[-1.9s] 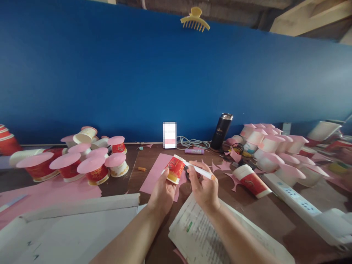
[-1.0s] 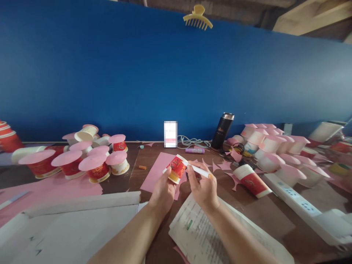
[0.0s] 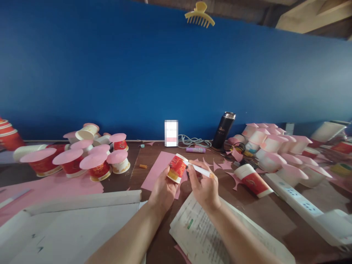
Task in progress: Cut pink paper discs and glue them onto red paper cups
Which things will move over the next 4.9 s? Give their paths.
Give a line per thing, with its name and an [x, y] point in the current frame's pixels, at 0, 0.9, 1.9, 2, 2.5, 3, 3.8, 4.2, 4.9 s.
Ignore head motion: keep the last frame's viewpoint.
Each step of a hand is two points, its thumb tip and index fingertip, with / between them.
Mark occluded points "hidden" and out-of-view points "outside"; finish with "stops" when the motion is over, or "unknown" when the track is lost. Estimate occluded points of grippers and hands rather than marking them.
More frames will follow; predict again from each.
white marker pen with orange end: [201, 170] [198, 172] [203, 173] [203, 172] [197, 173] [194, 173] [195, 173] stops

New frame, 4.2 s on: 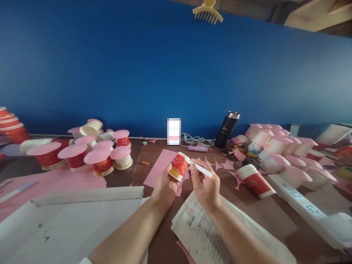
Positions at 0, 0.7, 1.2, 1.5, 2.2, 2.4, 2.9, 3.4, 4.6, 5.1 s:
white marker pen with orange end: [202, 170] [201, 170] [200, 170] [200, 170] [200, 169] [200, 169] [200, 169] [203, 168] [203, 164] [203, 163]
right hand: [193, 167]/[192, 161] [192, 167]/[191, 163] [191, 168]/[189, 164] [191, 168]/[190, 164] [191, 167]/[190, 163] [191, 168]/[190, 163] [192, 168]/[190, 163] [195, 166]/[193, 158] [197, 160]/[196, 154] [196, 159]/[194, 155]

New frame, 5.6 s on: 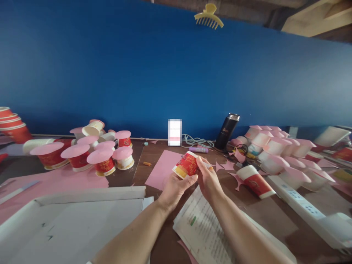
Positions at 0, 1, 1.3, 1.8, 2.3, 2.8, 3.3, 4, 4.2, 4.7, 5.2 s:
left hand: [198, 175]/[198, 162] [191, 170]/[191, 163] [187, 169]/[188, 162] stops
right hand: [199, 158]/[194, 155] [205, 165]/[202, 154] [200, 167]/[197, 160] [199, 166]/[196, 161] [199, 166]/[196, 161] [198, 166]/[195, 161] [199, 166]/[196, 160] [198, 167]/[194, 164] [198, 168]/[194, 165] [197, 167]/[194, 164] [201, 165]/[197, 160]

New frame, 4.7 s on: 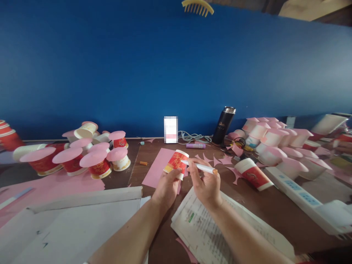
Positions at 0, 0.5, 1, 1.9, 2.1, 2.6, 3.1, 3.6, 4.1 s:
left hand: [182, 168]/[183, 161] [182, 168]/[183, 160] [181, 168]/[183, 162] [179, 167]/[177, 163] [178, 166]/[176, 165] [176, 167]/[176, 164] [177, 166]/[177, 162] [179, 168]/[179, 163] [178, 167]/[177, 164]

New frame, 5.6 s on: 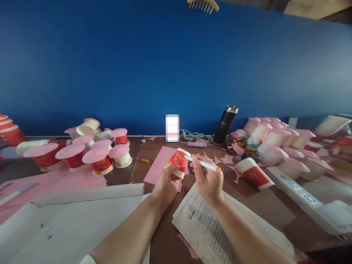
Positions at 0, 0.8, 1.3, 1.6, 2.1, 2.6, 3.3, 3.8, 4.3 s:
red paper cup with yellow and white rim: [179, 161] [179, 162] [178, 161] [178, 161] [177, 160] [177, 159] [184, 153] [184, 154] [181, 152]
white marker pen with orange end: [205, 164] [205, 165] [205, 164] [205, 164] [208, 159] [195, 162] [199, 157] stops
left hand: [179, 166]/[178, 162] [182, 166]/[181, 162] [178, 165]/[176, 162] [177, 165]/[176, 162] [174, 162]/[177, 156] [166, 154]/[179, 152] [190, 165]/[191, 156] [194, 171]/[194, 165] [182, 162]/[186, 159]
right hand: [195, 161]/[192, 158] [195, 162]/[192, 157] [195, 161]/[191, 158] [195, 161]/[191, 158] [202, 153]/[201, 150] [188, 158]/[187, 154] [195, 154]/[192, 150] [195, 152]/[187, 154] [195, 154]/[194, 149]

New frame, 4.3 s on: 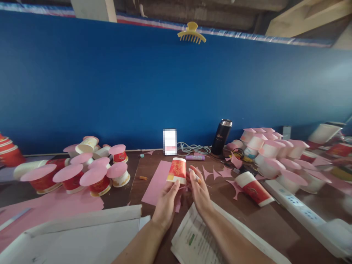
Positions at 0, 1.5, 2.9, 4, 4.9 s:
white marker pen with orange end: [196, 177] [195, 190] stops
left hand: [179, 181]/[183, 178] [175, 180]/[180, 180] [173, 178]/[174, 177] stops
right hand: [192, 172]/[191, 165] [186, 185]/[182, 181] stops

